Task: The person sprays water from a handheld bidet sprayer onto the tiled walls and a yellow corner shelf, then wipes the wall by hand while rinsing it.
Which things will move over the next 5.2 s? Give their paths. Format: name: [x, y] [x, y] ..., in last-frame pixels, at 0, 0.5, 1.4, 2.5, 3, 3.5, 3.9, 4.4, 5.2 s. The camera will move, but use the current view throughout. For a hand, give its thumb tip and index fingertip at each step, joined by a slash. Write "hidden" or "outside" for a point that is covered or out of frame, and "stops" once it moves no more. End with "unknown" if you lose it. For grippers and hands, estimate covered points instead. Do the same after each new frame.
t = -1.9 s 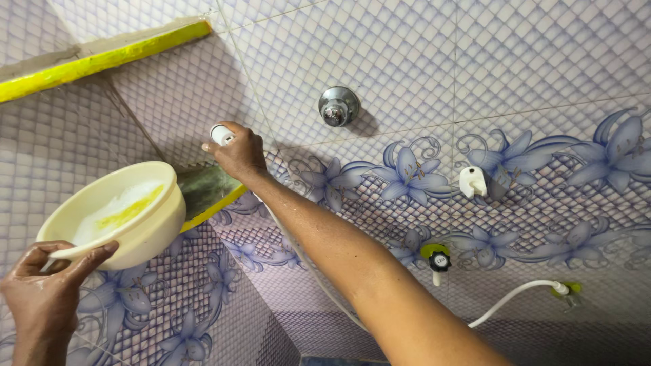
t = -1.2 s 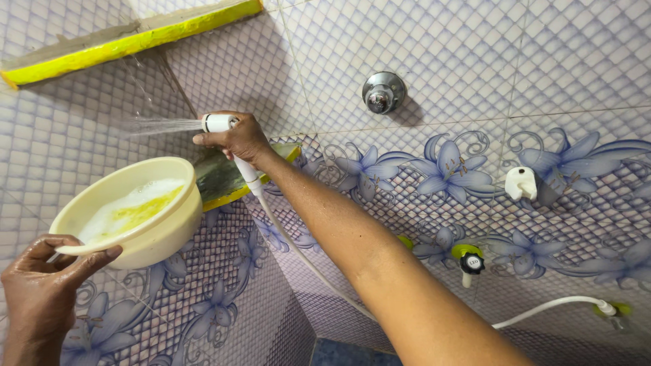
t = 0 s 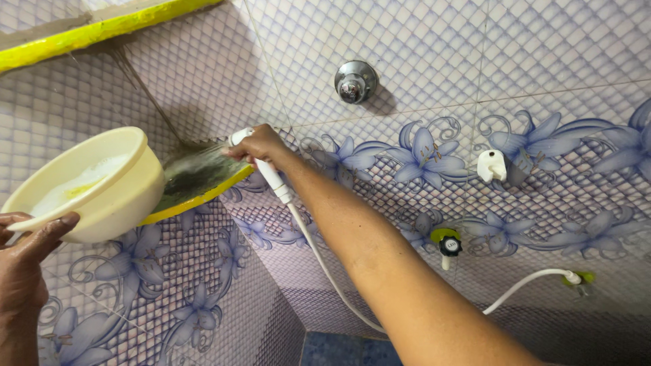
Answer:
cream plastic basin: [85, 187] [100, 185] [108, 143] [116, 137] [124, 140] [142, 140] [164, 142] [182, 143] [177, 144]
white handheld bidet sprayer: [260, 162] [253, 177] [250, 178] [243, 177] [244, 175] [267, 175] [275, 166] [263, 185] [213, 211]
left hand: [68, 224]/[41, 226] [88, 220]/[58, 221] [100, 175]/[70, 170] [115, 162]/[87, 160] [121, 161]/[91, 159] [136, 164]/[107, 169] [152, 165]/[118, 167] [182, 161]/[157, 160] [183, 167]/[139, 143]
right hand: [227, 153]/[234, 150] [219, 172]/[231, 169] [216, 167]/[231, 168] [212, 170]/[222, 167] [217, 158]/[229, 160] [237, 160]/[246, 152] [248, 153]/[257, 142] [231, 187]/[235, 162] [179, 218]/[190, 190]

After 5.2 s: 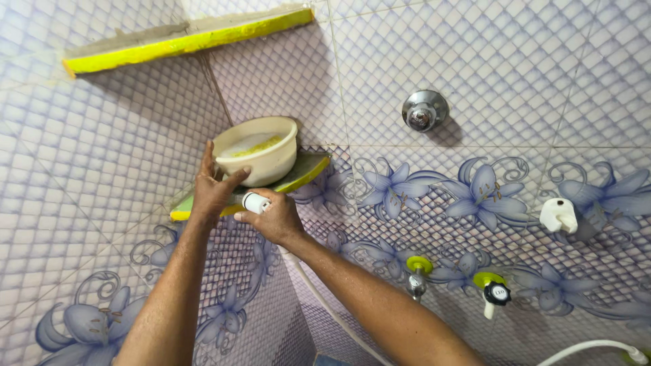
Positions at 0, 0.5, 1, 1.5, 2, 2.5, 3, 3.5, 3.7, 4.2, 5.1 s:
cream plastic basin: [256, 151] [243, 155] stops
white handheld bidet sprayer: [265, 216] [247, 154] [214, 145] [213, 167] [216, 157] [192, 155] [198, 205] [206, 209] [208, 209] [212, 219] [212, 216]
left hand: [246, 170]/[212, 143] [167, 162]/[169, 146] [105, 162]/[108, 128] [85, 157]/[102, 138] [99, 184]/[108, 150] [74, 147]/[50, 97] [153, 209]/[166, 198] [185, 214]/[189, 211] [193, 215]/[190, 217] [195, 209]/[199, 194] [210, 210]/[209, 190]
right hand: [235, 218]/[248, 193] [208, 137]/[227, 127] [170, 133]/[180, 124] [173, 160]/[190, 146] [176, 142]/[191, 138] [146, 149]/[165, 128] [167, 210]/[177, 189] [177, 219]/[182, 193] [180, 218]/[184, 190] [183, 224]/[194, 201] [183, 220]/[190, 198]

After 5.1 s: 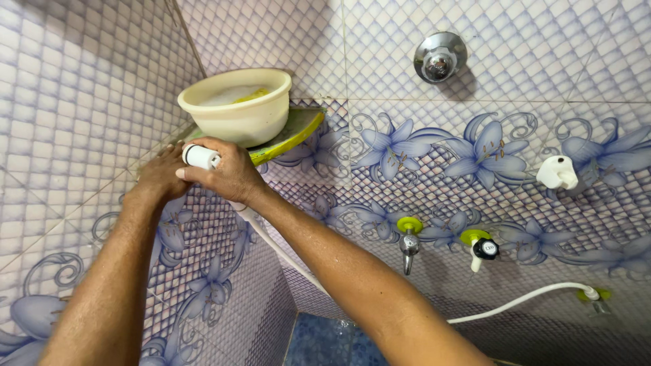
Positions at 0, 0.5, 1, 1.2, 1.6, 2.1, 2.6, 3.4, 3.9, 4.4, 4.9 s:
white handheld bidet sprayer: [213, 171] [217, 164] [213, 165] [217, 165] [213, 168] [217, 166] [206, 165] [159, 149] [177, 163] [193, 194] [201, 221]
left hand: [199, 166]/[196, 144] [204, 162]/[200, 140] [196, 164]/[190, 155] [197, 165]/[196, 156] [194, 166]/[192, 155] [158, 143]/[169, 137] [129, 154]/[137, 128] [135, 158]/[146, 119] [63, 120]/[52, 66] [102, 184]/[107, 155] [122, 190]/[129, 162]
right hand: [181, 174]/[186, 149] [186, 166]/[184, 143] [181, 165]/[184, 142] [183, 164]/[187, 140] [176, 167]/[187, 143] [175, 161]/[194, 140] [164, 159]/[173, 137] [106, 147]/[117, 128] [129, 160]/[143, 132] [153, 203]/[164, 171] [167, 225]/[175, 197]

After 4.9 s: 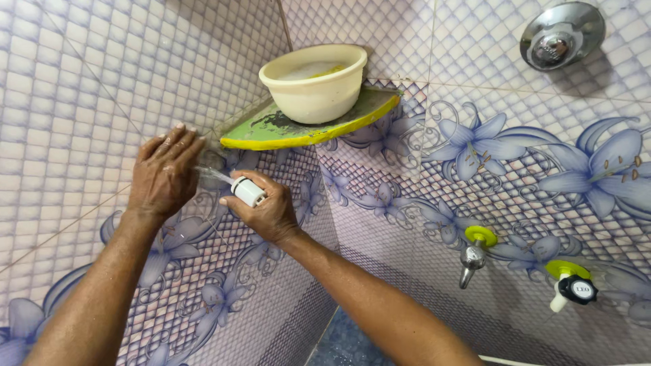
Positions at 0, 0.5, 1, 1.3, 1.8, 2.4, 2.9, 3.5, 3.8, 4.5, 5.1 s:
white handheld bidet sprayer: [255, 200] [260, 201] [307, 212] [325, 206] [376, 185] [405, 189] [384, 202] [348, 202] [338, 197] [363, 199] [381, 94]
left hand: [194, 161]/[203, 136] [223, 143]/[236, 154] [247, 151]/[258, 144] [264, 135]/[284, 127] [324, 115]/[344, 112] [337, 108]/[353, 101] [357, 128]/[369, 125] [290, 113]/[308, 102] [273, 118]/[292, 105] [339, 158]/[349, 159] [225, 35]/[245, 31]
right hand: [225, 200]/[236, 174] [235, 200]/[244, 179] [301, 187]/[301, 175] [323, 182]/[325, 179] [389, 164]/[396, 151] [413, 170]/[419, 154] [392, 181]/[388, 161] [348, 181]/[348, 168] [335, 175]/[336, 167] [365, 180]/[362, 160] [416, 62]/[421, 38]

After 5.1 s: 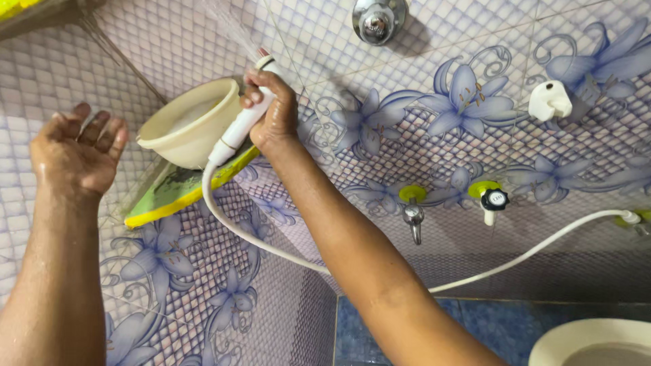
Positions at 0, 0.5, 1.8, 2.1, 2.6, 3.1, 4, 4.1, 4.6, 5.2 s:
white handheld bidet sprayer: [245, 114] [233, 133] [270, 195] [290, 209] [277, 232] [239, 251] [215, 252] [197, 253] [119, 258] [134, 234]
left hand: [67, 121]/[88, 109] [105, 98]/[126, 88] [152, 164]/[169, 161] [231, 200]/[243, 194] [226, 205]/[237, 200] [199, 215]/[221, 207] [205, 275]/[221, 252] [201, 276]/[203, 252] [113, 252]/[125, 244] [149, 230]/[138, 223]
right hand: [256, 76]/[255, 53] [219, 102]/[221, 77] [251, 180]/[251, 156] [275, 191]/[276, 171] [252, 232]/[255, 214] [223, 256]/[224, 225] [195, 263]/[207, 225] [173, 265]/[186, 224] [113, 240]/[94, 236] [154, 231]/[135, 216]

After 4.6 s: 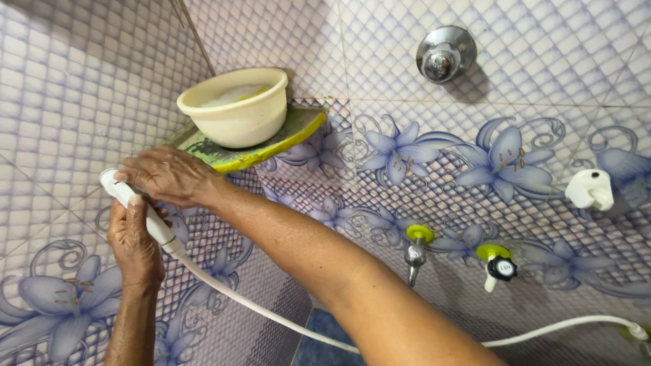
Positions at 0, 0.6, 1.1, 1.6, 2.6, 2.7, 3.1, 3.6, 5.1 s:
white handheld bidet sprayer: [138, 206] [158, 187] [156, 185] [161, 193] [160, 191] [162, 192] [157, 190] [147, 177] [110, 109]
left hand: [135, 198]/[147, 194] [174, 188]/[165, 177] [173, 195]/[174, 179] [176, 210]/[174, 193] [179, 210]/[168, 187] [181, 213]/[170, 189] [178, 208]/[168, 188] [164, 187]/[149, 168] outside
right hand: [135, 185]/[118, 175] [174, 188]/[160, 167] [164, 166]/[142, 141] [165, 169]/[139, 146] [161, 184]/[142, 161] [157, 182]/[141, 155] [160, 181]/[140, 152] [160, 158]/[136, 162] [124, 80]/[90, 86]

